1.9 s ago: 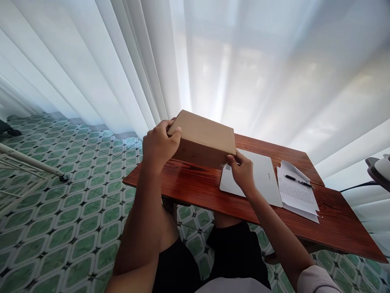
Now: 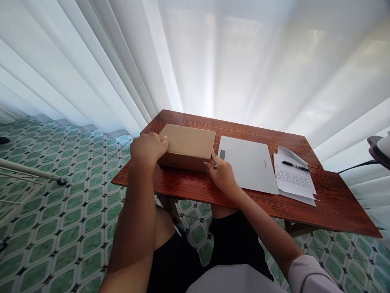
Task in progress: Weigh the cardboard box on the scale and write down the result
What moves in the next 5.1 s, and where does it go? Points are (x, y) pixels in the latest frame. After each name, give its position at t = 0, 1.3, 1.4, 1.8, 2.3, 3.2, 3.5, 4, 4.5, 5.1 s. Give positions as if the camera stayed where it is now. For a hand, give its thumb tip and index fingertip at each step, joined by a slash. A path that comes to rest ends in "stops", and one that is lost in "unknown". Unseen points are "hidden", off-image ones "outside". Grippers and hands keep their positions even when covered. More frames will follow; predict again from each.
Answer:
black pen: (296, 166) (296, 166) (296, 166) (299, 164) (331, 171) (340, 185) stops
left hand: (166, 138)/(156, 142) (279, 228)/(289, 219) (288, 220)/(298, 211) (314, 201)/(317, 193) (308, 205)/(303, 203) (307, 205)/(305, 200) stops
right hand: (206, 163)/(207, 148) (299, 168)/(297, 162) (297, 169)/(296, 164) (299, 167)/(297, 165) (316, 168)/(317, 170) (312, 180)/(317, 187) stops

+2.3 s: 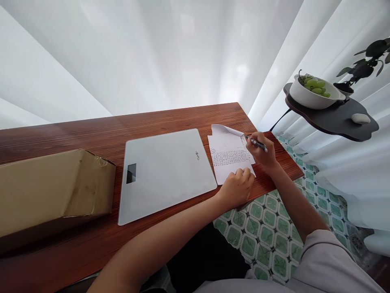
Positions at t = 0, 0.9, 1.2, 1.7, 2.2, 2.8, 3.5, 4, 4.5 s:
black pen: (257, 143) (268, 153) (267, 154) (267, 154) (267, 153) (266, 153) (267, 153) (267, 154) (251, 154)
right hand: (249, 140)/(251, 140) (248, 153)/(255, 159) (250, 153)/(254, 158) (250, 153)/(255, 158) (251, 152)/(255, 159) (251, 153)/(254, 159) (252, 153)/(256, 159) (254, 149)/(256, 157) (253, 147)/(256, 141)

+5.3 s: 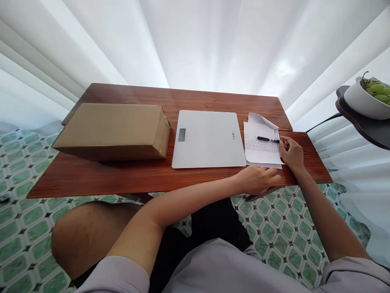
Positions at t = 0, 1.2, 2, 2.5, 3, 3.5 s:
brown cardboard box: (115, 131) (115, 131) (115, 131) (141, 131) (142, 131) (139, 130)
left hand: (270, 183)/(271, 180) (37, 141)/(51, 132) (39, 138)/(30, 122) (57, 139)/(60, 128) (55, 143)/(71, 132) (49, 143)/(64, 133)
right hand: (281, 143)/(280, 139) (285, 143)/(285, 139) (196, 141)/(196, 125) (150, 137)/(164, 124) (142, 140)/(160, 126) (146, 139)/(161, 126)

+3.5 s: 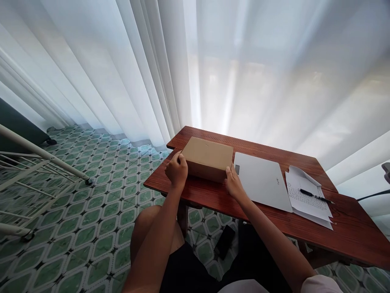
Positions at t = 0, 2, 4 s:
brown cardboard box: (207, 158) (276, 165) hidden
left hand: (180, 156)/(182, 152) (251, 161)/(249, 160) (244, 164)/(245, 162)
right hand: (228, 165)/(229, 159) (308, 175)/(306, 185) unknown

